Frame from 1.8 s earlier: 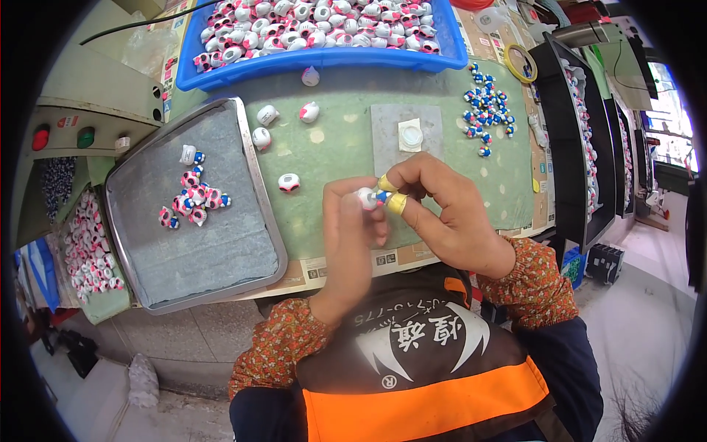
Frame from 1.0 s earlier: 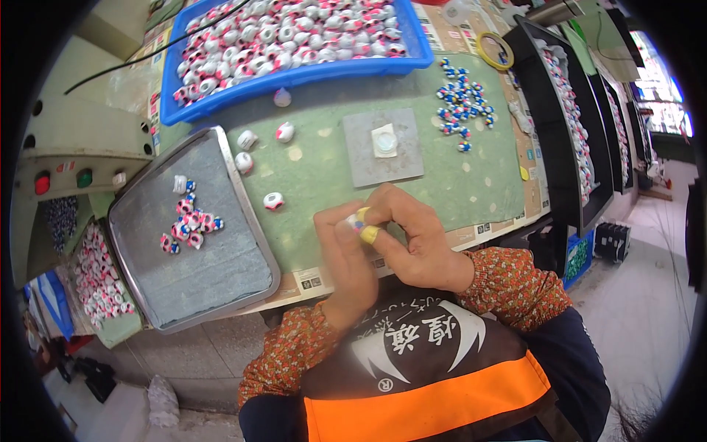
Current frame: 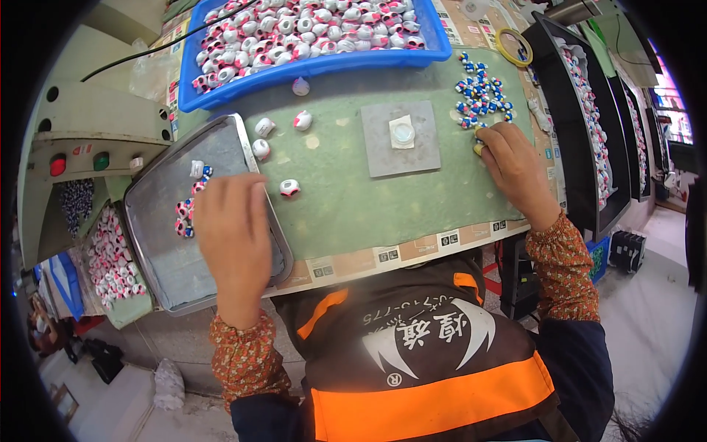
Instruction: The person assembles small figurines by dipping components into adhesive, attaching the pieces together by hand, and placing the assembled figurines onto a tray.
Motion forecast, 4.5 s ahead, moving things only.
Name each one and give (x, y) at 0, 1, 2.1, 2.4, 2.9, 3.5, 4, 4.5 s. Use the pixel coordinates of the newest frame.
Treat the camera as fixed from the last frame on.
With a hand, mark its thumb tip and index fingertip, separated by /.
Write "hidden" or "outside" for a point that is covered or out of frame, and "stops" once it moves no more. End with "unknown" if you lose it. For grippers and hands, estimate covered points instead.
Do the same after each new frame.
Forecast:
white and pink figurine head: (289, 188) (316, 210) (357, 198) (358, 205) (356, 212) (208, 228) (201, 223) (201, 223)
blue figurine body: hidden (445, 137) (374, 198) (368, 206) (368, 212) hidden hidden hidden
white and pink figurine head: (303, 120) (303, 120) (303, 120) (303, 120) (303, 120) (303, 120) (299, 120) (294, 157)
left hand: (252, 189)/(249, 175) (301, 203)/(327, 191) (335, 190)/(362, 182) (340, 200)/(366, 194) (344, 208)/(358, 198) (188, 209)/(188, 203) (297, 124)/(284, 121) (300, 169)/(290, 140)
right hand: (488, 150)/(481, 135) (455, 149)/(450, 134) (394, 206)/(388, 188) (386, 214)/(384, 200) (380, 223)/(382, 211) (475, 131)/(466, 119) (470, 130)/(464, 117) (479, 143)/(471, 118)

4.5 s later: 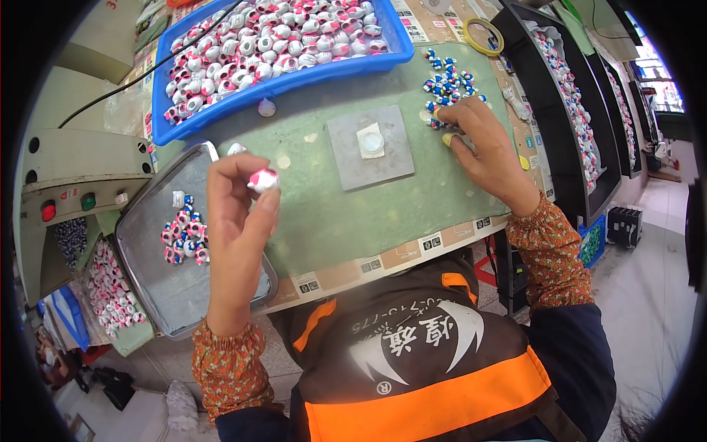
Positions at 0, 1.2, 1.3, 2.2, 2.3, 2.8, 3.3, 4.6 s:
white and pink figurine head: (263, 180) (307, 203) (300, 199) (320, 197) (309, 201) (327, 207) (330, 205) (328, 226)
blue figurine body: hidden hidden hidden hidden hidden (401, 146) (381, 137) (341, 227)
left hand: (271, 191)/(260, 162) (309, 202)/(312, 182) (305, 201)/(309, 176) (318, 195)/(332, 177) (306, 203)/(320, 187) (311, 202)/(335, 187) (310, 198)/(341, 187) (314, 227)/(331, 212)
right hand: (454, 140)/(443, 116) (452, 150)/(445, 139) (450, 150)/(441, 136) (461, 153)/(455, 142) (451, 150)/(444, 139) (410, 150)/(406, 137) (397, 140)/(391, 127) (359, 233)/(353, 224)

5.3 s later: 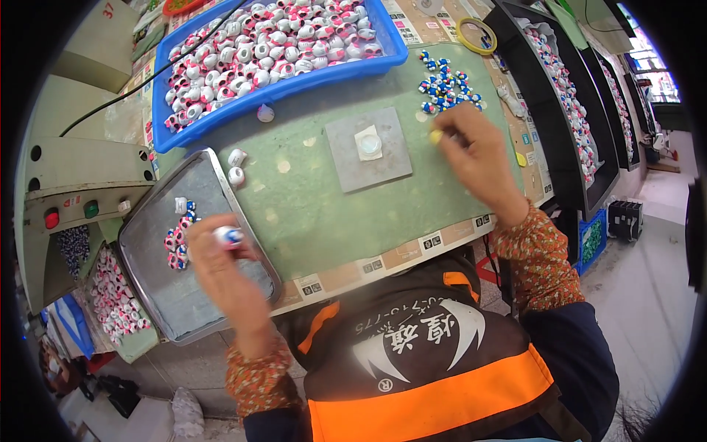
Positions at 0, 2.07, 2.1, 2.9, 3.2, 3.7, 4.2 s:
white and pink figurine head: (235, 176) (257, 226) (257, 226) (276, 227) (317, 223) (326, 212) (330, 217)
blue figurine body: hidden hidden hidden (389, 141) (372, 143) (359, 171) (340, 217)
left hand: (199, 235)/(230, 224) (258, 222)/(245, 183) (260, 226)/(246, 186) (277, 231)/(286, 214) (303, 220)/(330, 199) (307, 208)/(334, 196) (312, 213)/(337, 204)
right hand: (440, 139)/(438, 130) (446, 150)/(437, 136) (445, 150)/(437, 136) (405, 144)/(397, 129) (393, 143)/(377, 131) (380, 176)/(370, 158) (360, 223)/(351, 208)

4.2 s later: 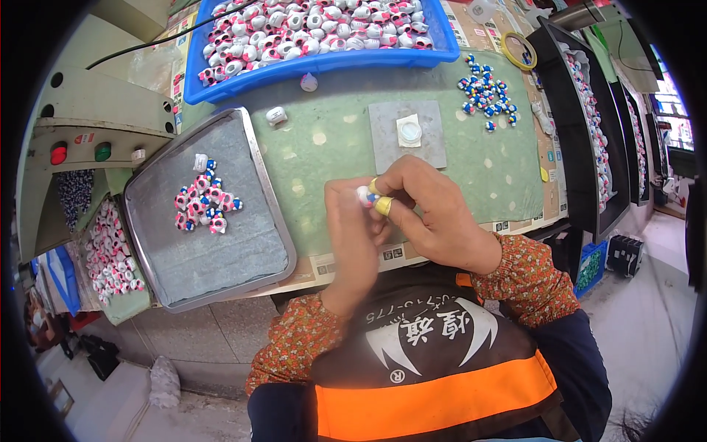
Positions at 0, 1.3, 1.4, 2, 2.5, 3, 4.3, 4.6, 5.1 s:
white and pink figurine head: (363, 196) hidden hidden hidden (211, 216) stops
white and pink figurine head: (276, 115) (276, 115) (276, 115) (280, 116) (319, 175) (352, 190) (359, 194) (280, 186) hidden
blue figurine body: hidden hidden hidden hidden (415, 131) hidden (371, 194) (290, 189) hidden
left hand: (345, 189)/(369, 185) (189, 206)/(186, 202) (200, 189)/(195, 181) (285, 120)/(274, 108) (300, 166)/(335, 154) (336, 181)/(369, 177) (346, 188)/(368, 182) (261, 181)/(291, 177) (210, 168)/(204, 157)
right hand: (391, 207)/(386, 191) (494, 131)/(485, 118) (496, 134)/(490, 119) (501, 140)/(501, 128) (432, 135)/(425, 123) (425, 128)/(419, 118) (382, 202)/(385, 189) (448, 140)/(448, 131) (475, 115)/(469, 103)

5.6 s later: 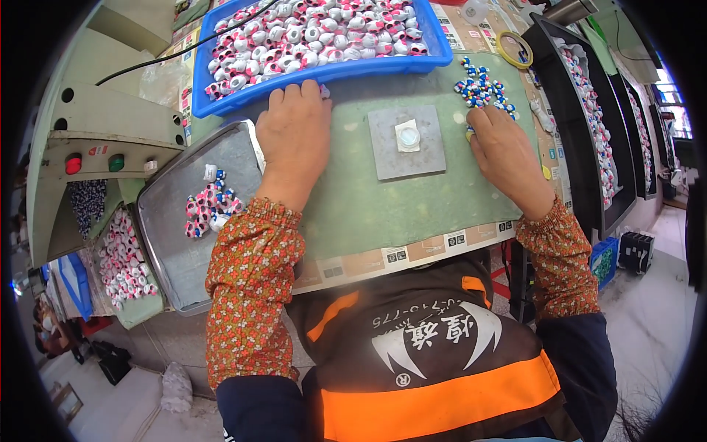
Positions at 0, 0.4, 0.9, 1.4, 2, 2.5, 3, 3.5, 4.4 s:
white and pink figurine head: (324, 92) (319, 135) (313, 176) (327, 195) (352, 190) (353, 198) (354, 207) (362, 205) hidden
blue figurine body: hidden (455, 135) (413, 138) (421, 129) (418, 143) (373, 193) (364, 206) (372, 203) hidden
left hand: (329, 102)/(310, 100) (323, 143)/(332, 127) (316, 183)/(331, 167) (325, 186)/(338, 168) (343, 184)/(370, 174) (334, 194)/(360, 182) (341, 206)/(359, 191) (349, 211)/(362, 195) (257, 214)/(254, 194)
right hand: (477, 135)/(477, 124) (467, 141)/(464, 131) (431, 137)/(422, 125) (430, 128)/(431, 122) (425, 143)/(423, 144) (384, 196)/(384, 190) (374, 211)/(380, 208) (381, 210)/(382, 205) (419, 182)/(421, 176)

